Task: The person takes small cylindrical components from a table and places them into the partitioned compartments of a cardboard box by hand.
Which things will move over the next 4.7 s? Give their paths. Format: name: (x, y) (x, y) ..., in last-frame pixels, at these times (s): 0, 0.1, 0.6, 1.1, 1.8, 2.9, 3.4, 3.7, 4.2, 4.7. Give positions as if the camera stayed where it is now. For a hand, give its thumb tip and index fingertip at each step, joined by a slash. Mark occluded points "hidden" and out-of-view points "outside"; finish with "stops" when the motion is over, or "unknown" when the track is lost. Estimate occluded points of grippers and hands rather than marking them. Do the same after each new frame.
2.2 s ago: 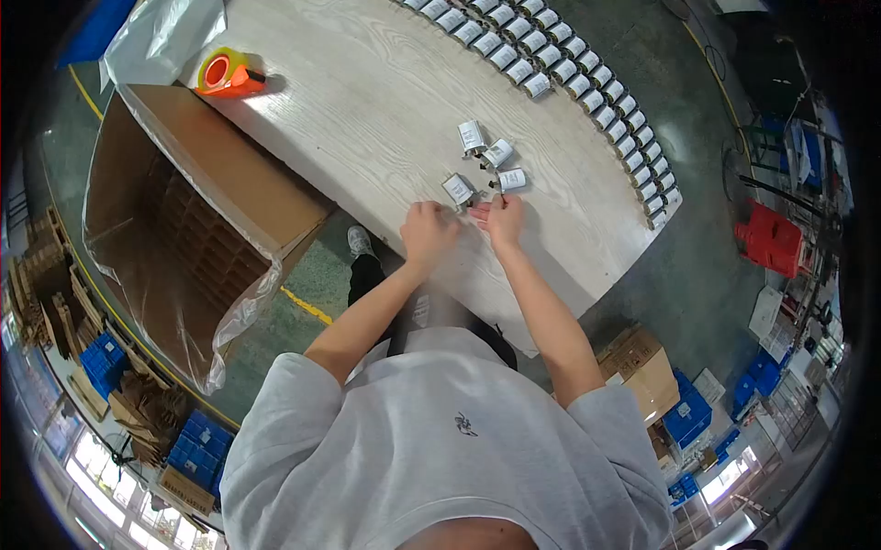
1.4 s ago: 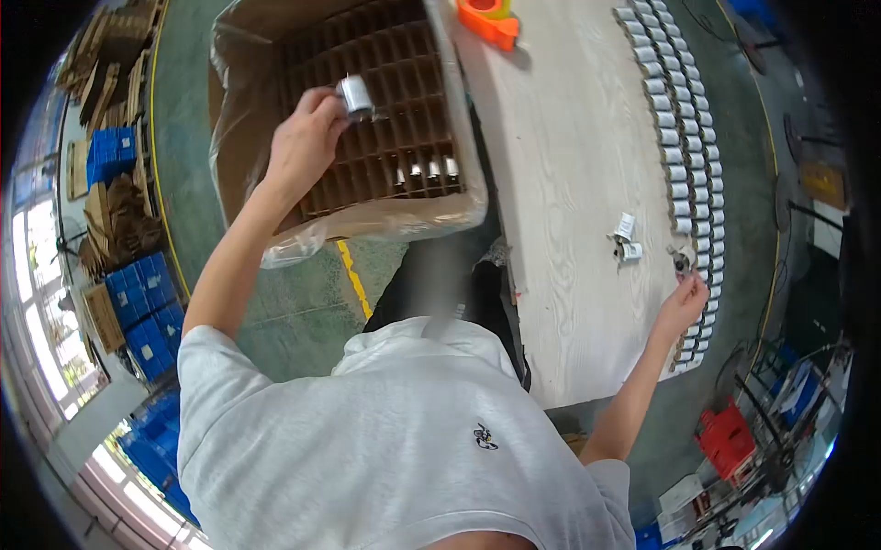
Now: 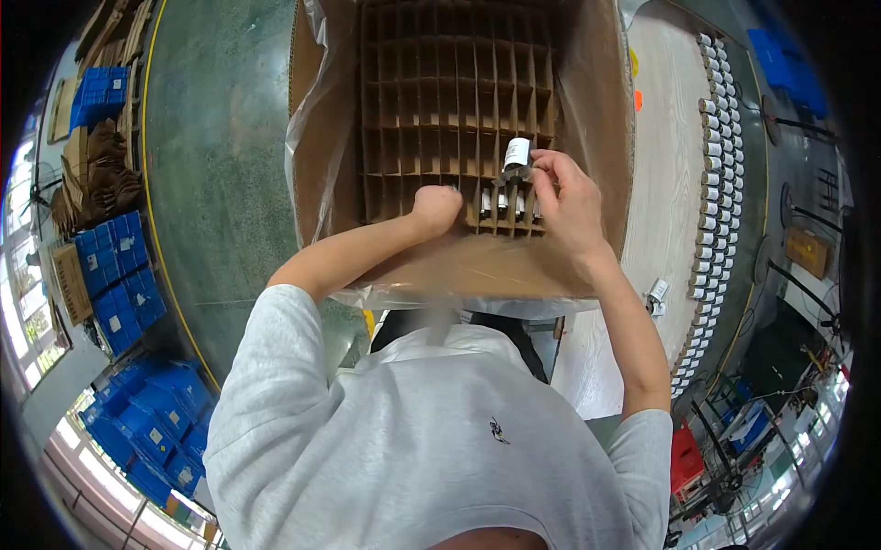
white cylindrical component: (450, 195) (450, 196) (451, 199) hidden hidden (469, 195) stops
white cylindrical component: (516, 157) (514, 158) (463, 198) (449, 203) hidden (452, 194) stops
white cylindrical component: (659, 290) (659, 290) (659, 290) (659, 290) (659, 290) (468, 175) (426, 185) (413, 185) (411, 200) hidden
white cylindrical component: (657, 308) (657, 308) (657, 308) (657, 308) (656, 310) (689, 267) (597, 219) (579, 208) (554, 205) (497, 188)
left hand: (445, 208)/(446, 207) (446, 206)/(447, 206) (435, 234)/(432, 228) (433, 233)/(441, 222) (658, 318)/(662, 311) (448, 179)/(446, 176) (402, 183)/(404, 187) (397, 182)/(393, 188) (394, 214)/(396, 203) (409, 217)/(405, 217)
right hand: (538, 172)/(541, 166) (535, 172)/(537, 166) (475, 197)/(477, 194) (464, 216)/(466, 216) (652, 323)/(654, 323) (695, 291)/(693, 284) (630, 227)/(620, 229) (609, 212)/(602, 216) (580, 205)/(573, 206) (519, 191)/(519, 188)

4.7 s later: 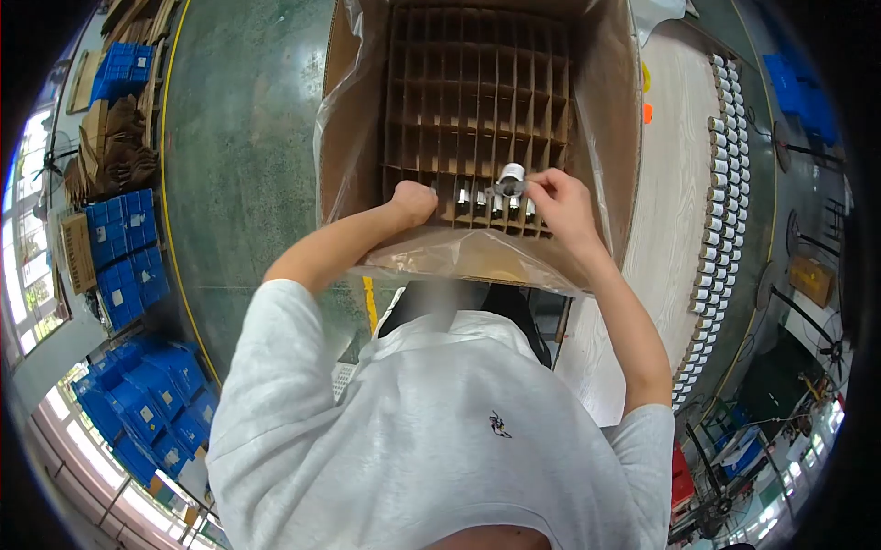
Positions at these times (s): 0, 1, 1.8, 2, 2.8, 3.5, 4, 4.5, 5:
cardboard box with dividers and plastic liner: (476, 124) (476, 124) (480, 108) (491, 98) stops
white cylindrical component: (511, 179) (441, 191) (436, 180) stops
white cylindrical component: hidden hidden hidden hidden hidden (669, 276) (661, 256) (727, 220) (423, 151)
white cylindrical component: hidden hidden hidden hidden hidden (701, 274) (694, 268) (692, 290) (717, 252)
left hand: (424, 210)/(420, 210) (409, 219)/(413, 211) (346, 125)/(325, 116) (348, 105)/(337, 109) (571, 94)/(579, 76) (661, 299)/(670, 294) (646, 257)/(649, 252) (718, 221)/(718, 214) (409, 156)/(412, 150)
right hand: (531, 186)/(531, 184) (443, 207)/(446, 205) (624, 134)/(644, 121) (624, 113)/(632, 110) (693, 299)/(700, 272) (669, 274)/(689, 269) (694, 286)/(698, 274) (696, 298)/(692, 298) (729, 268)/(726, 262)

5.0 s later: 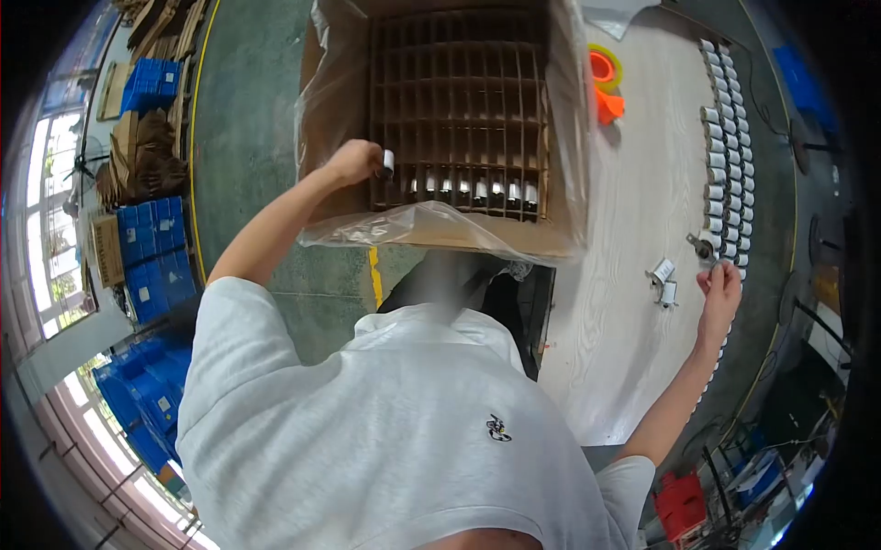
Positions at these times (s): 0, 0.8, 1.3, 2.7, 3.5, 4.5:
white cylindrical component: (668, 293) (668, 293) (668, 293) (668, 293) hidden (662, 326)
white cylindrical component: (703, 249) (532, 109) (399, 125) (389, 180) hidden hidden
left hand: (375, 167)/(378, 162) (370, 180)/(371, 181) (384, 206)/(385, 207) (374, 214)/(376, 207) (568, 169)/(564, 163) (665, 270)/(664, 268)
right hand: (718, 266)/(716, 261) (580, 129)/(574, 127) (431, 130)/(433, 127) (397, 199)/(398, 197) (689, 236)/(692, 225) (663, 341)/(658, 339)

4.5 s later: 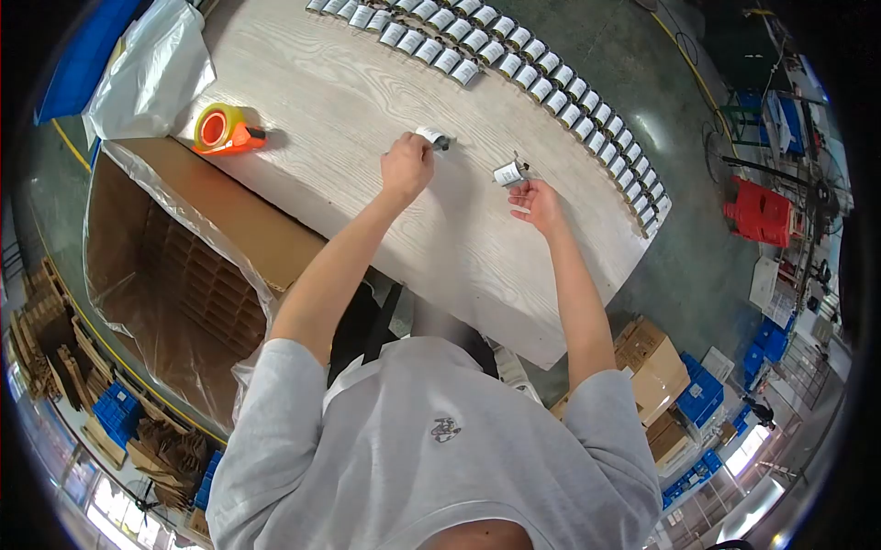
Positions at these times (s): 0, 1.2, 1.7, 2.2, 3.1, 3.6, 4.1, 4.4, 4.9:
white cylindrical component: (432, 139) (150, 278) (188, 324) (218, 320) (235, 313) hidden hidden hidden hidden
white cylindrical component: (509, 173) (337, 196) (133, 338) (174, 325) (201, 339) (221, 328) hidden hidden hidden
white cylindrical component: (429, 51) (429, 51) (429, 51) (429, 51) (429, 51) (429, 51) (429, 51) (429, 51) (411, 98)
white cylindrical component: (465, 71) (465, 71) (465, 71) (465, 71) (465, 71) (465, 71) (465, 71) (449, 68) (422, 63)
left hand: (427, 151)/(428, 149) (137, 314)/(140, 302) (180, 348)/(178, 345) (205, 340)/(206, 336) (238, 346)/(237, 336) (238, 346)/(235, 335) (188, 312)/(188, 312) (218, 262)/(212, 255) (390, 193)/(391, 180)
right hand: (529, 181)/(522, 187) (354, 221)/(360, 222) (138, 328)/(136, 322) (177, 318)/(177, 313) (199, 332)/(199, 328) (226, 324)/(230, 322) (185, 225)/(179, 220) (456, 77)/(421, 65) (421, 106)/(410, 61)

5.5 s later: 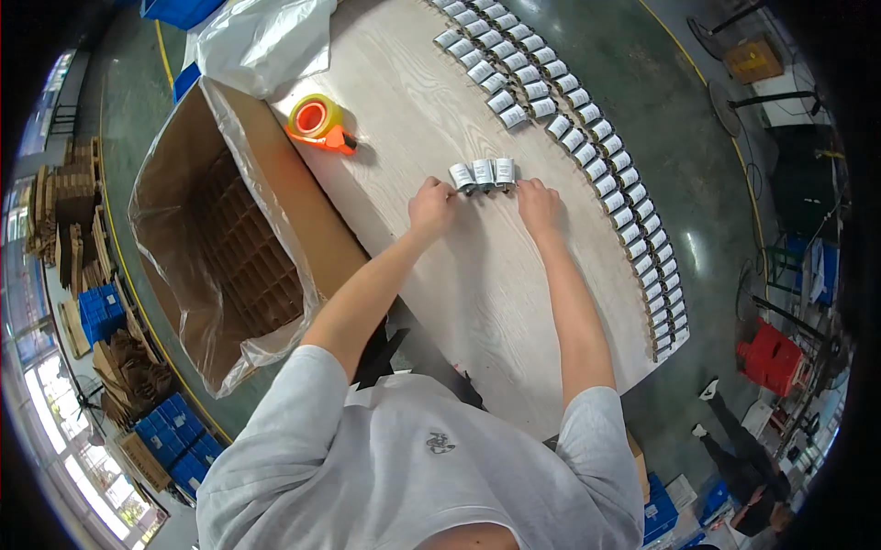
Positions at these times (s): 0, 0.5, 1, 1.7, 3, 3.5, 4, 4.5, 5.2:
white cylindrical component: (461, 176) (193, 218) (232, 287) (237, 290) hidden hidden hidden hidden hidden
white cylindrical component: (505, 172) (518, 191) (262, 206) (195, 303) hidden hidden hidden hidden hidden
left hand: (452, 199)/(451, 197) (195, 240)/(193, 234) (232, 294)/(235, 290) (255, 310)/(257, 304) (277, 304)/(276, 291) (279, 307)/(275, 298) (304, 301)/(298, 297) (318, 298)/(314, 295) (318, 295)/(316, 292)
right hand: (519, 192)/(520, 188) (535, 187)/(540, 182) (319, 183)/(322, 173) (236, 278)/(238, 274) (95, 433)/(82, 407) outside/(139, 541) (338, 399)/(302, 359) (362, 376)/(327, 346) (348, 368)/(323, 341)

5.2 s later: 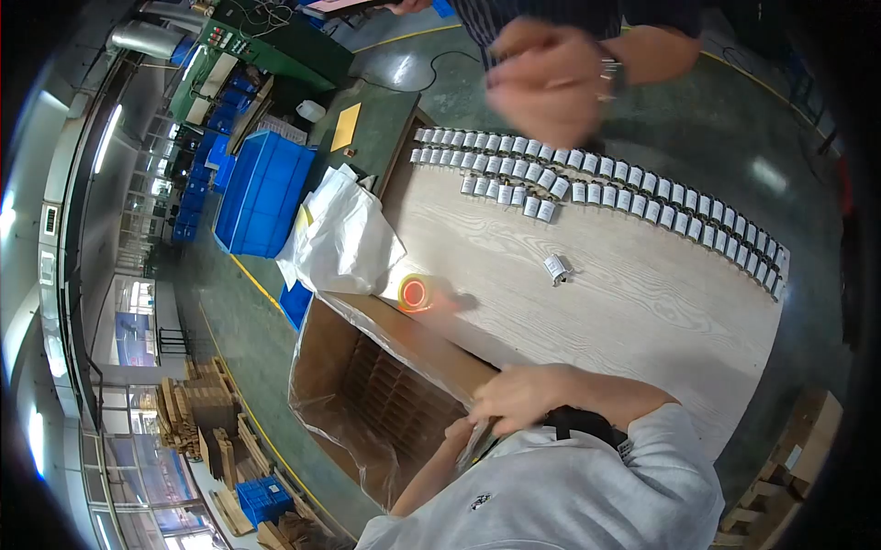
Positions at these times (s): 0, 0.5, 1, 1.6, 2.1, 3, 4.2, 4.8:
white cylindrical component: (556, 268) (556, 268) (556, 268) (556, 268) (555, 262) (400, 433) hidden (413, 432)
white cylindrical component: (531, 208) (531, 208) (531, 208) (531, 208) (529, 230) (517, 245) stops
white cylindrical component: (546, 212) (546, 212) (546, 212) (545, 211) (543, 205) (540, 194) (415, 405) (435, 409)
left hand: (479, 423)/(477, 422) (473, 415)/(472, 410) (468, 414)/(465, 412) (515, 286)/(506, 284) (561, 285)/(557, 284) (400, 440)/(399, 436) (432, 424)/(433, 423) (431, 445)/(433, 439)

